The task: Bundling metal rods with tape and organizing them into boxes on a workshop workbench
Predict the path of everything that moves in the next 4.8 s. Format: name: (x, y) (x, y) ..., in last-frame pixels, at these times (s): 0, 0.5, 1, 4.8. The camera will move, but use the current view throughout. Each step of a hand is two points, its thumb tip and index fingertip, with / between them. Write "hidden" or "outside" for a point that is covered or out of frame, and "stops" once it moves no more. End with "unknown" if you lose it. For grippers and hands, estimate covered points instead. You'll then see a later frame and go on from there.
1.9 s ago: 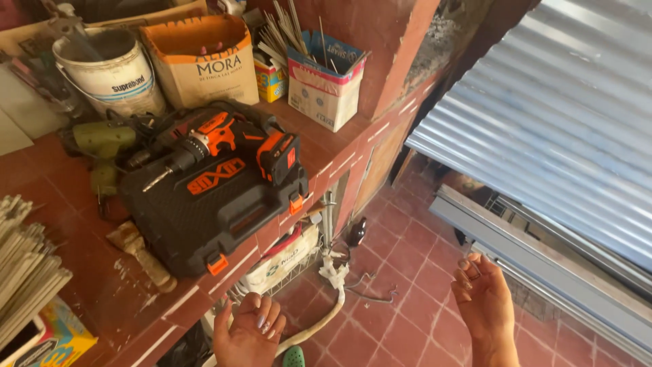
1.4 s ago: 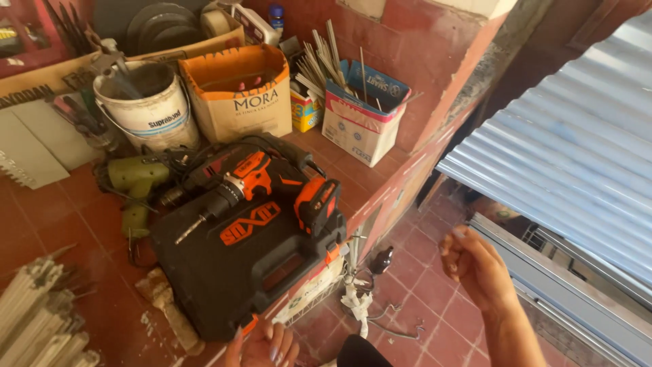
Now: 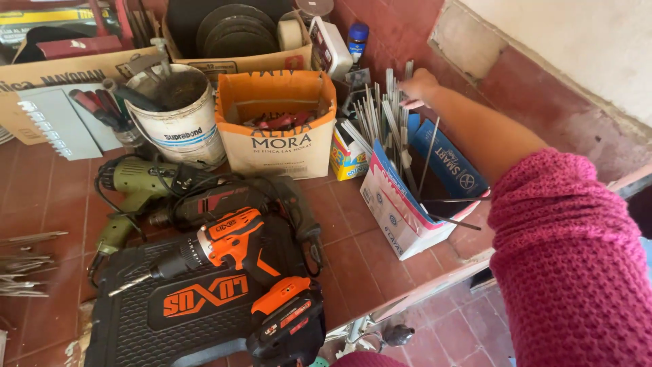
taped bundle of metal rods: (405, 122) (420, 114) (400, 40) hidden
right hand: (395, 87)/(403, 90) (418, 68)/(425, 91) outside (520, 40)/(504, 28)

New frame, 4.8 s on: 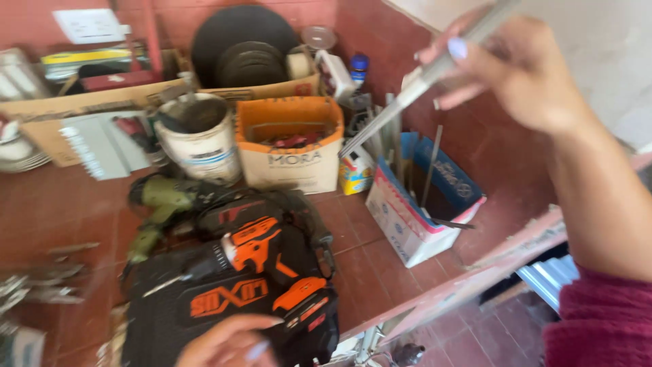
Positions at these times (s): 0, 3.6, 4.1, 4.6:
taped bundle of metal rods: hidden (419, 138) (430, 113) (407, 53)
right hand: (457, 46)/(448, 39) (425, 98)/(434, 100) (446, 68)/(455, 74) outside

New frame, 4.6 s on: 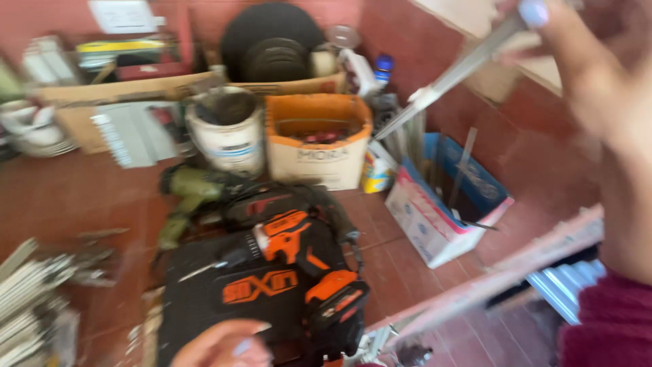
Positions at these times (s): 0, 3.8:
left hand: (247, 362)/(260, 329) (273, 316)/(289, 293)
right hand: outside (524, 79)/(508, 67)

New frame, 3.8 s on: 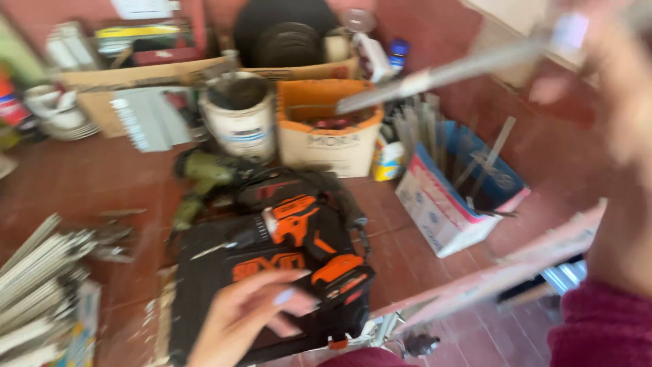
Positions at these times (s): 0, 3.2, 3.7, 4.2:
bunch of loose metal rods: (418, 127) (458, 153) (485, 156) (508, 183)
right hand: (552, 59)/(535, 47) (425, 126)/(428, 125) (475, 126)/(478, 114) (514, 124)/(526, 128)

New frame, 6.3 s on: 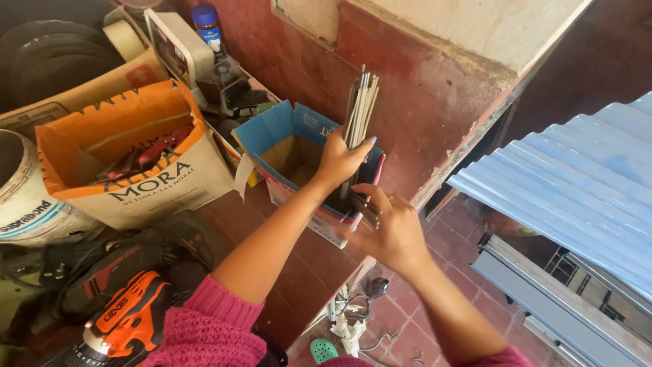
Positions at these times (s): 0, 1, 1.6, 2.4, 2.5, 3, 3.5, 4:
taped bundle of metal rods: hidden hidden hidden hidden hidden (215, 101) (28, 347) outside
bunch of loose metal rods: (356, 138) (365, 140) (372, 148) (374, 151) (369, 147) stops
left hand: (370, 138)/(362, 138) (358, 161)/(343, 131) (331, 182)/(330, 175) (345, 187)/(333, 178) (349, 180)/(333, 179) (216, 102)/(223, 105) outside outside
right hand: (344, 235)/(353, 194) (376, 158)/(383, 156) (389, 184)/(396, 173) (414, 239)/(411, 229) (414, 240)/(412, 229) (397, 250)/(397, 237) (276, 323)/(254, 303) outside

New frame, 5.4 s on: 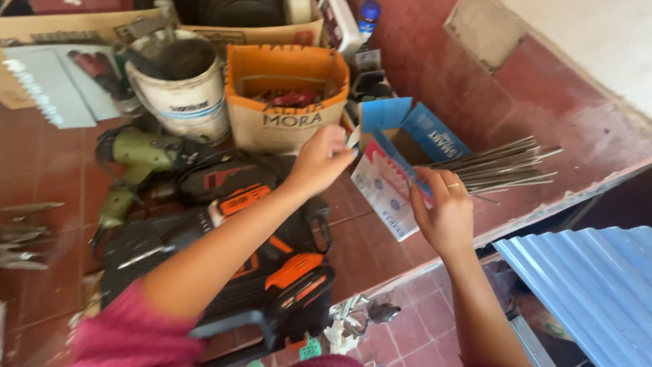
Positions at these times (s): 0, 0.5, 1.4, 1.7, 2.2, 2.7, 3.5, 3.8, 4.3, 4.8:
strip of pale tape: (354, 137) (346, 150) (349, 158) (345, 158) (360, 130) (367, 139) (365, 141) (358, 140) hidden hidden
left hand: (353, 157)/(341, 134) (369, 112)/(364, 105) (371, 127)/(380, 120) (373, 144)/(377, 122) (358, 148)/(355, 151) (372, 152)/(368, 156) (377, 144)/(375, 135) (370, 145)/(353, 138) (375, 155)/(372, 154) (381, 155)/(366, 151)
right hand: (410, 186)/(414, 173) (409, 177)/(415, 167) (376, 139)/(376, 104) (372, 130)/(372, 120) (375, 126)/(373, 123) (376, 126)/(373, 124) (373, 125)/(373, 122) (381, 123)/(373, 122) (373, 125)/(372, 122) (373, 127)/(372, 123)

